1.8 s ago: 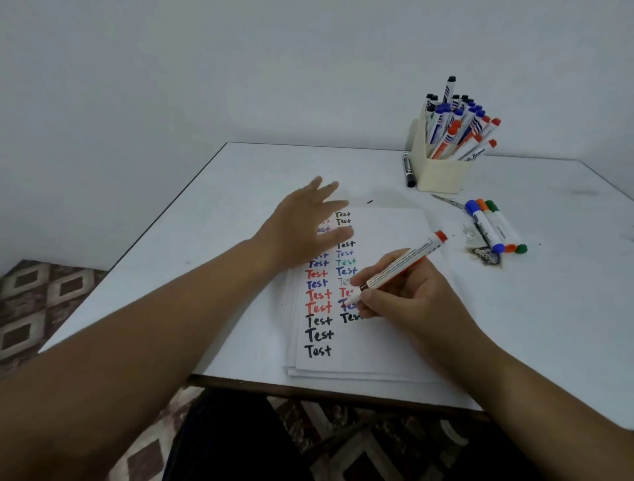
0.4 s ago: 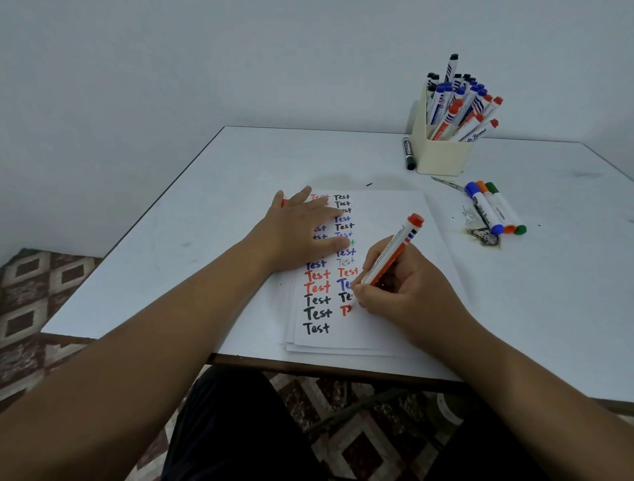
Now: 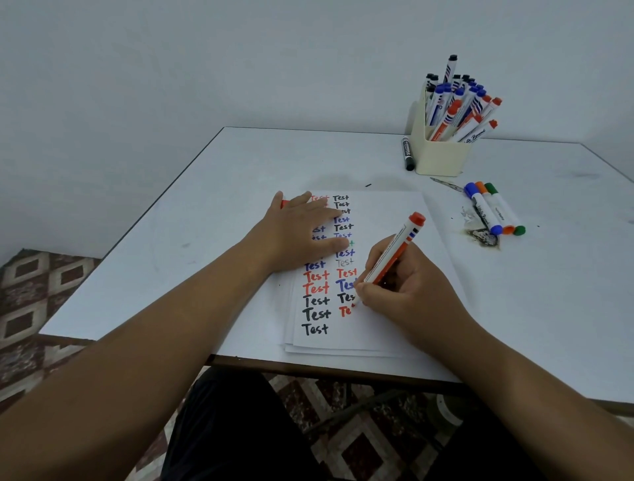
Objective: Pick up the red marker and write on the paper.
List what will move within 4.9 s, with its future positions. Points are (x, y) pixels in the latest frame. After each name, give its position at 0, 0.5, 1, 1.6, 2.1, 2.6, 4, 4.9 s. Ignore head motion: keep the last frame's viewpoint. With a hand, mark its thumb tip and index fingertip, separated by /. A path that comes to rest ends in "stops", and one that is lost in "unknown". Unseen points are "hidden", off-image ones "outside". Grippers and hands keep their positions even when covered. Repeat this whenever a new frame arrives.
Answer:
red marker: (391, 254) (393, 253) (405, 247) (413, 217) (371, 166) (354, 179) (518, 40) hidden
red marker cap: (283, 203) (283, 203) (287, 198) (291, 191) (310, 191) (308, 199) (483, 90) hidden
left hand: (346, 239)/(338, 207) (346, 240)/(338, 208) (332, 216)/(324, 194) (286, 193)/(296, 184) (307, 197)/(310, 185) (309, 201)/(316, 198) (345, 194)/(328, 190) (342, 195)/(326, 187)
right hand: (356, 285)/(368, 269) (358, 284)/(370, 268) (369, 275)/(382, 258) (390, 225)/(390, 218) (343, 178)/(349, 166) (322, 195)/(330, 185) (512, 48)/outside (446, 109)/(417, 90)

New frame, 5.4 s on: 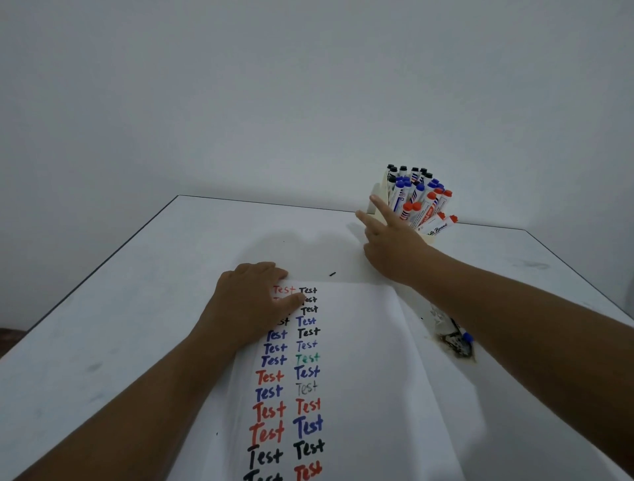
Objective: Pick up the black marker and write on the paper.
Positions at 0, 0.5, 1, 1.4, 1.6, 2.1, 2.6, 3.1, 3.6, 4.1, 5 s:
black marker: (362, 240) (353, 242) (300, 275) (297, 281) (304, 266) (329, 265) (332, 270) (360, 333) (356, 437) (357, 436) (366, 440)
black marker cap: (361, 256) (344, 264) (319, 275) (305, 278) (298, 280) (282, 284) hidden hidden hidden (251, 281) (251, 281)
left hand: (303, 291)/(286, 268) (303, 291)/(286, 269) (290, 280)/(289, 266) (299, 286)/(292, 262) (303, 289)/(268, 235) (296, 283)/(297, 275) (298, 282)/(299, 277) (295, 283)/(269, 269) (303, 289)/(274, 247) (301, 320)/(268, 272) (301, 320)/(268, 274)
right hand: (387, 254)/(393, 250) (367, 261)/(359, 254) (332, 277)/(314, 262) (320, 288)/(329, 280) (329, 273)/(336, 272) (318, 272)/(322, 261) (319, 270)/(318, 270) (355, 313)/(353, 325) (324, 468)/(334, 426) (322, 461)/(335, 437) (329, 460)/(342, 443)

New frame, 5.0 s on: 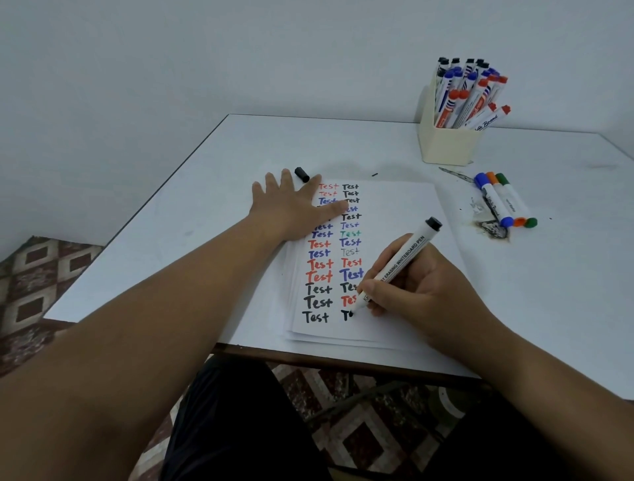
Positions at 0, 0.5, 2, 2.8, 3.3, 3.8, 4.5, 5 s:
black marker: (398, 264) (403, 261) (416, 179) (435, 135) (426, 145) (426, 162) outside (474, 45)
black marker cap: (301, 175) (301, 175) (310, 172) (346, 160) (367, 161) (373, 178) (483, 38) hidden
left hand: (346, 204)/(315, 173) (345, 204)/(314, 173) (300, 172)/(307, 176) (341, 168)/(352, 156) (364, 167)/(377, 164) (376, 180)/(381, 180) (356, 177)/(337, 180) (348, 175)/(339, 169)
right hand: (368, 284)/(379, 272) (370, 283)/(386, 270) (405, 183)/(399, 176) (423, 143)/(440, 128) (411, 149)/(433, 137) (411, 165)/(427, 154) outside (487, 26)/(483, 14)

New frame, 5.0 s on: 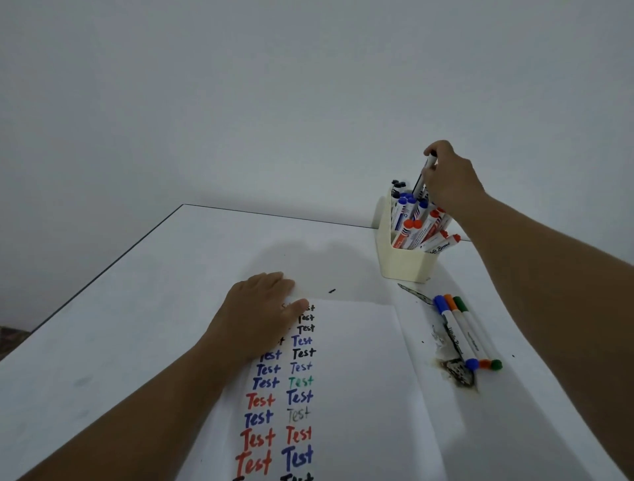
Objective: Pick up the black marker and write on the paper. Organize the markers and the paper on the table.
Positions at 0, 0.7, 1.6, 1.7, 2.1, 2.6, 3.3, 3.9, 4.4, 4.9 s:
bunch of blue, orange and green markers: (466, 332) (466, 332) (466, 332) (466, 332) (456, 318) (429, 312) (356, 251) (354, 248) (348, 248) (363, 265)
left hand: (302, 297)/(293, 284) (305, 301)/(293, 282) (307, 305)/(293, 284) (307, 305)/(292, 285) (308, 308)/(290, 285) (307, 304)/(291, 289) (307, 302)/(290, 280) (307, 303)/(289, 279) (307, 302)/(290, 277) (303, 313)/(292, 292)
right hand: (433, 164)/(429, 154) (425, 158)/(420, 155) (444, 167)/(437, 151) (454, 181)/(454, 162) (442, 312)/(457, 290) (434, 333)/(426, 317) (354, 262)/(351, 229) (353, 258)/(361, 244) (344, 257)/(354, 245) (398, 420)/(384, 357)

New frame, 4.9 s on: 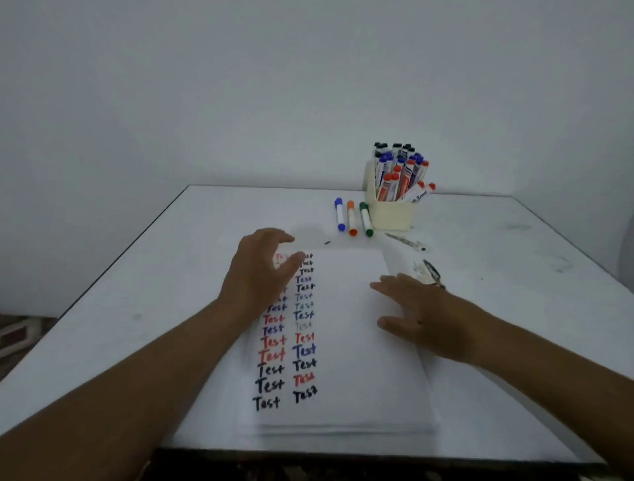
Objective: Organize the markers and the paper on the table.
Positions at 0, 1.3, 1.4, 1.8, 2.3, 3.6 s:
stack of white paper with writing: (334, 330) (307, 317) (308, 316) (295, 302) (275, 268) (289, 220)
left hand: (301, 252)/(291, 239) (284, 437)/(261, 335) (282, 426)/(253, 327) (265, 383)/(238, 306) (234, 322)/(218, 277) (264, 248)/(247, 224)
right hand: (380, 321)/(369, 281) (375, 422)/(365, 324) (376, 421)/(365, 325) (350, 385)/(346, 309) (310, 331)/(319, 276) (319, 253)/(322, 234)

